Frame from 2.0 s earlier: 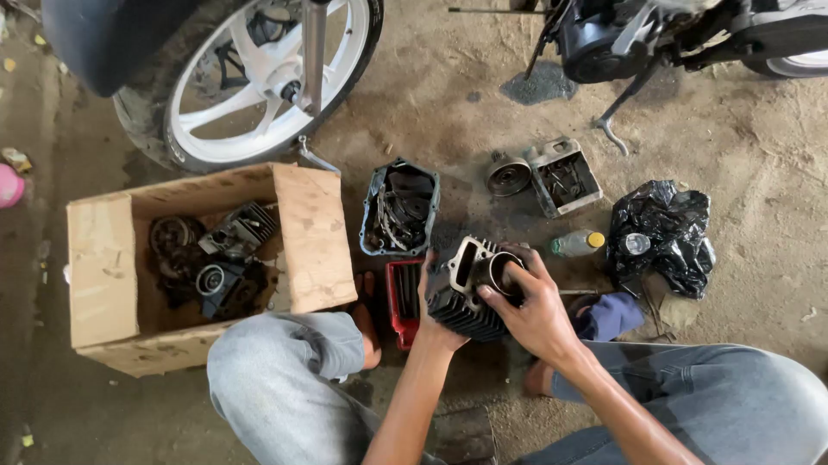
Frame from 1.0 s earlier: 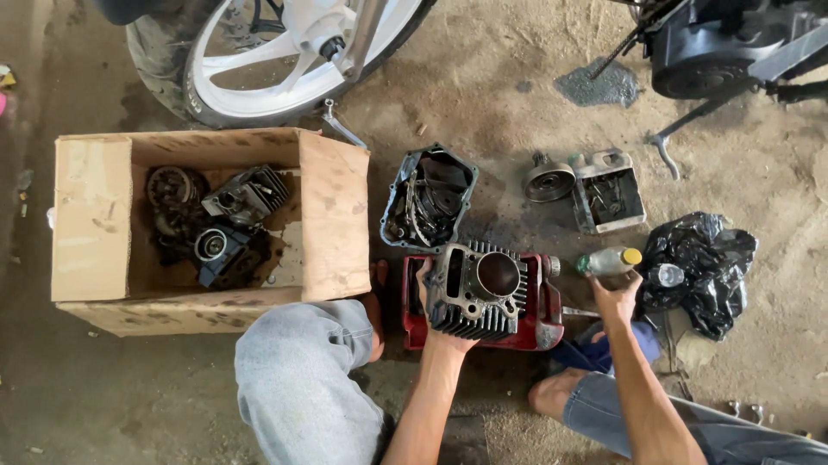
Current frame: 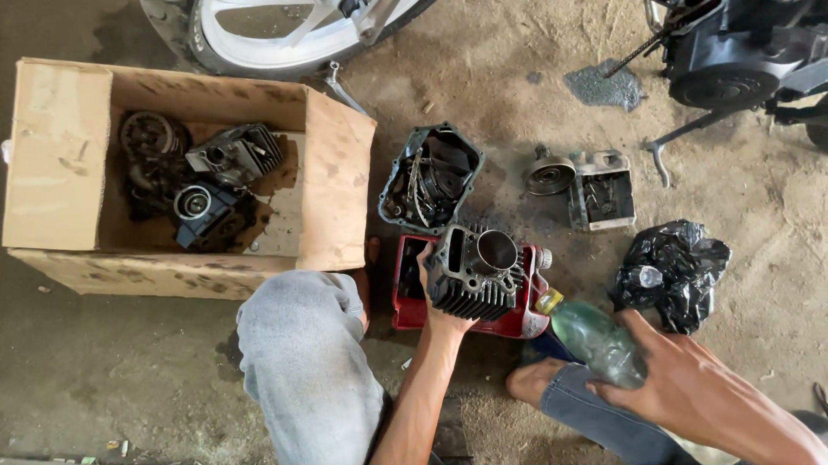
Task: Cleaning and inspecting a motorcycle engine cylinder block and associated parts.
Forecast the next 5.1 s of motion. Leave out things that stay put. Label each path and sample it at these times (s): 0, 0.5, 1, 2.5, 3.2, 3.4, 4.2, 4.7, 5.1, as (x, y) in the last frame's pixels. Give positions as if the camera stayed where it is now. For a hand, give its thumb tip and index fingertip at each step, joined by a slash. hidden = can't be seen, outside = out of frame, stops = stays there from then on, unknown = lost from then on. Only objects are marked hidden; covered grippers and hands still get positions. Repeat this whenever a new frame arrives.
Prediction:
finned engine cylinder block: (475, 271) (482, 273) (484, 276) (485, 286) (483, 289) (484, 289) (490, 288) stops
plastic bottle with yellow cap: (595, 340) (602, 361) (603, 365) (592, 386) (575, 389) (564, 383) (558, 379) (567, 387) (569, 400)
left hand: (426, 245)/(465, 234) (432, 244)/(470, 235) (433, 245)/(473, 238) (433, 247)/(478, 240) (433, 248)/(484, 239) (435, 250)/(481, 243) (444, 250)/(488, 244) (440, 246)/(486, 241) (444, 248)/(477, 243)
right hand: (596, 389)/(631, 318) (602, 410)/(628, 352) (608, 420)/(641, 356) (610, 440)/(623, 353) (598, 448)/(603, 356) (577, 438)/(577, 343) (562, 429)/(563, 338) (574, 443)/(576, 350) (578, 448)/(576, 358)

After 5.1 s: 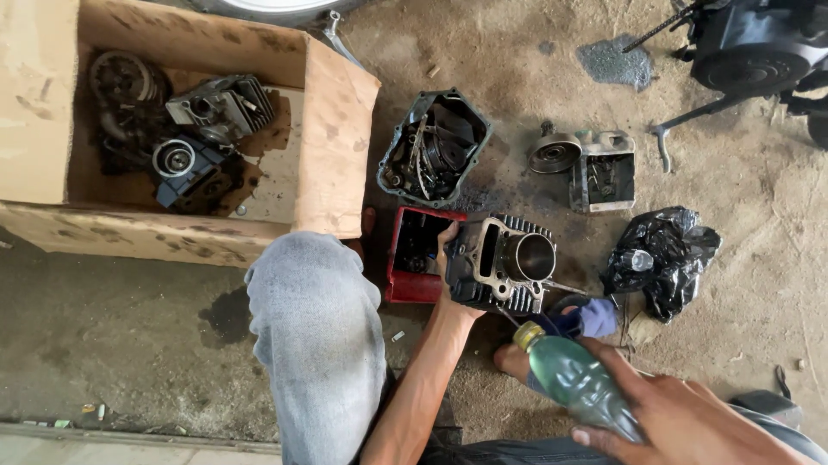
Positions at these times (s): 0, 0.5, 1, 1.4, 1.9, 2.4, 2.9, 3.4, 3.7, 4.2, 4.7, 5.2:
finned engine cylinder block: (501, 265) (498, 263) (497, 264) (499, 263) (499, 265) (498, 275) (492, 275) (476, 283) (489, 283) (507, 276) (512, 281) (523, 289)
plastic bottle with yellow cap: (581, 381) (596, 383) (590, 371) (568, 372) (584, 361) (596, 345) (625, 344) (586, 252) (573, 260) (585, 253) stops
left hand: (452, 223)/(488, 220) (448, 224)/(487, 221) (448, 225)/(485, 223) (450, 225)/(487, 223) (451, 226)/(496, 220) (450, 229)/(502, 223) (444, 228)/(501, 222) (465, 226)/(519, 226) (461, 227)/(513, 227) (460, 230)/(512, 227) (473, 239)/(522, 228) (503, 252)/(537, 221)
right hand: (586, 428)/(583, 340) (601, 427)/(609, 341) (594, 425)/(598, 338) (576, 426)/(567, 330) (581, 406)/(587, 320) (593, 391)/(605, 313) (624, 392)/(636, 308) (569, 256)/(619, 242) (559, 261)/(591, 259) (561, 276)/(555, 266) (534, 310)/(536, 268) (540, 319)/(540, 266)

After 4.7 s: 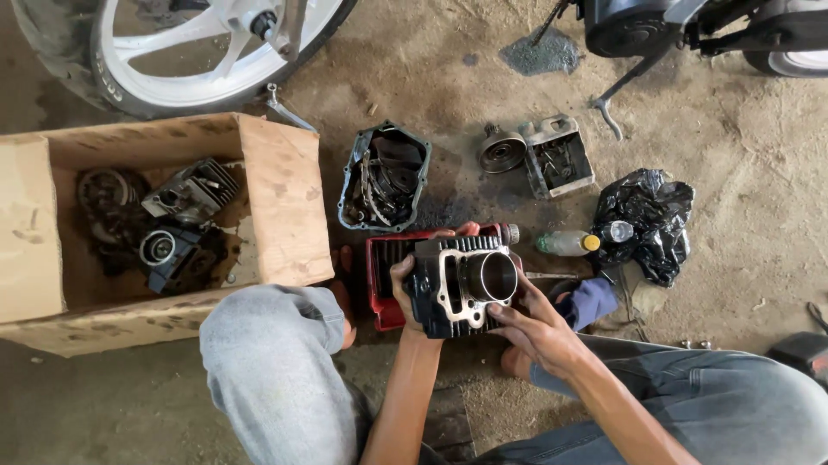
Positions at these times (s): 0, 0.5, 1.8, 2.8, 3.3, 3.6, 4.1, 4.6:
finned engine cylinder block: (464, 285) (469, 291) (410, 279) (408, 244) stops
thin cleaning brush: (552, 275) (552, 275) (552, 275) (531, 270) (529, 255) (506, 250) stops
left hand: (405, 257)/(450, 236) (420, 264)/(457, 226) (395, 294)/(391, 284) (393, 265)/(370, 238) (409, 273)/(363, 227) (412, 275)/(372, 235) stops
right hand: (497, 307)/(500, 265) (499, 315)/(499, 264) (526, 294)/(526, 289) (530, 279)/(528, 265) (526, 280)/(514, 252) (496, 282)/(487, 259) stops

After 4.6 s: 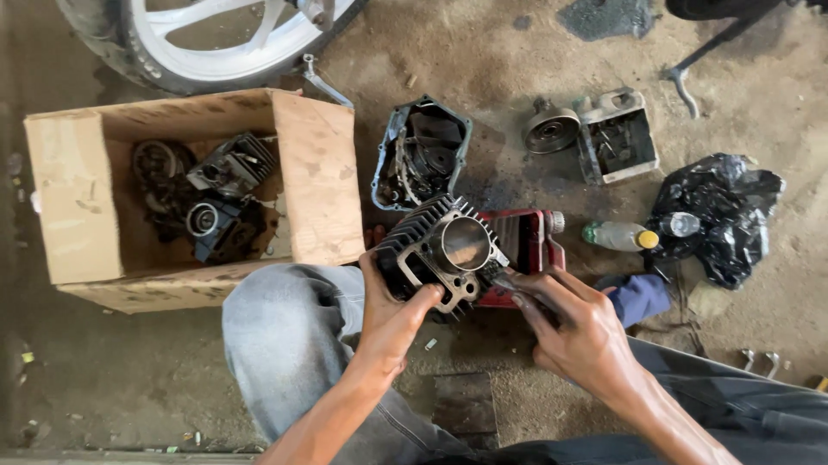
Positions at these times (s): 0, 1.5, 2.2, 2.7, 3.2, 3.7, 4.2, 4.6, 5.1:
thin cleaning brush: (525, 292) (544, 302) (525, 285) (524, 282) (518, 282) (540, 280) (525, 273) (521, 284) (526, 284)
right hand: (528, 306)/(519, 274) (551, 308)/(546, 282) (526, 303)/(516, 275) (528, 298)/(522, 273) (526, 299)/(519, 271) (545, 298)/(541, 270) (525, 293)/(527, 264) (527, 299)/(526, 271) (528, 297)/(525, 275)

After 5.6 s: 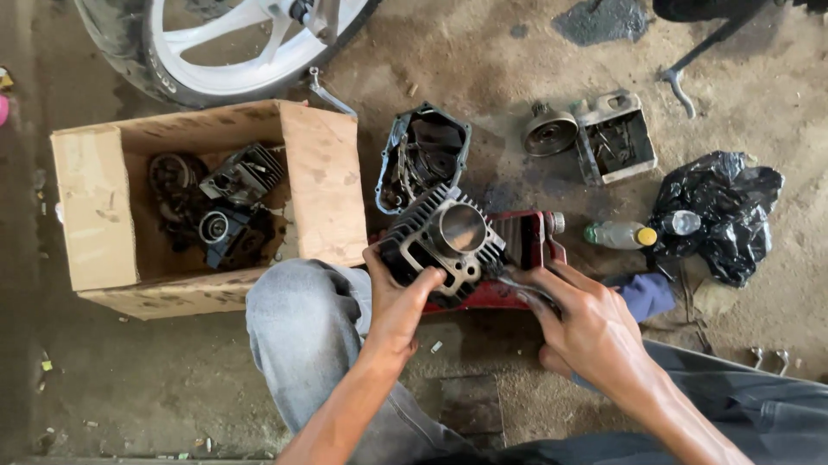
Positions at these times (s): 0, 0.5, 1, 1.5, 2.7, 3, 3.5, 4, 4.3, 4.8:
finned engine cylinder block: (441, 247) (448, 251) (451, 252) (453, 251) (454, 248) (457, 245) (457, 239) (461, 240) stops
thin cleaning brush: (525, 287) (530, 292) (559, 282) (537, 279) (507, 310) (514, 307) (501, 299) (505, 291) (509, 302) (520, 301)
left hand: (439, 272)/(402, 239) (444, 278)/(400, 234) (446, 278)/(406, 238) (450, 279)/(407, 235) (453, 265)/(393, 231) (455, 264)/(413, 236) (456, 245)/(420, 242) (464, 242)/(431, 242) (470, 250)/(412, 263) (465, 243)/(425, 250)
right hand: (532, 305)/(525, 280) (540, 305)/(536, 278) (559, 302)/(553, 283) (538, 293)/(530, 269) (511, 322)/(505, 295) (512, 316)/(502, 289) (510, 315)/(500, 290) (518, 317)/(511, 295) (522, 311)/(511, 287) (525, 312)/(511, 284)

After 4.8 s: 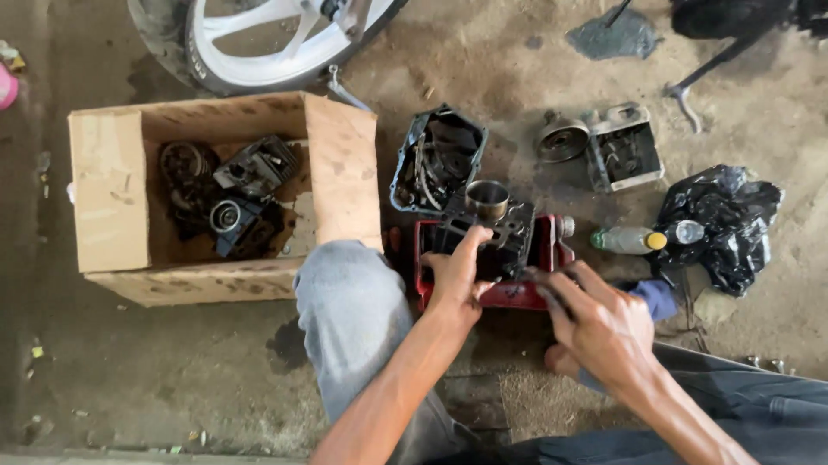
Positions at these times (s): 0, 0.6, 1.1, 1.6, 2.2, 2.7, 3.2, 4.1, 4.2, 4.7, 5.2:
finned engine cylinder block: (484, 232) (486, 230) (489, 231) (496, 237) (533, 242) (534, 260) (536, 260) (528, 252) (518, 263) (518, 267) (516, 270)
thin cleaning brush: (543, 287) (564, 267) (663, 223) (555, 228) (595, 240) (577, 222) (632, 263) (568, 283) (568, 293) (609, 268) (582, 277)
left hand: (488, 231)/(441, 240) (487, 229)/(431, 253) (488, 234)/(456, 238) (504, 247)/(442, 237) (438, 209)/(475, 209) (461, 249)/(523, 239) (475, 253)/(526, 229) (467, 251)/(512, 223) (466, 249)/(511, 222) (456, 267)/(500, 242) (451, 263)/(499, 238)
right hand: (548, 298)/(536, 270) (568, 277)/(567, 261) (613, 232)/(635, 213) (507, 278)/(552, 212) (586, 269)/(570, 226) (580, 237)/(577, 221) (631, 280)/(620, 240) (566, 300)/(577, 276) (561, 299)/(567, 284) (593, 273)/(593, 250) (573, 280)/(574, 263)

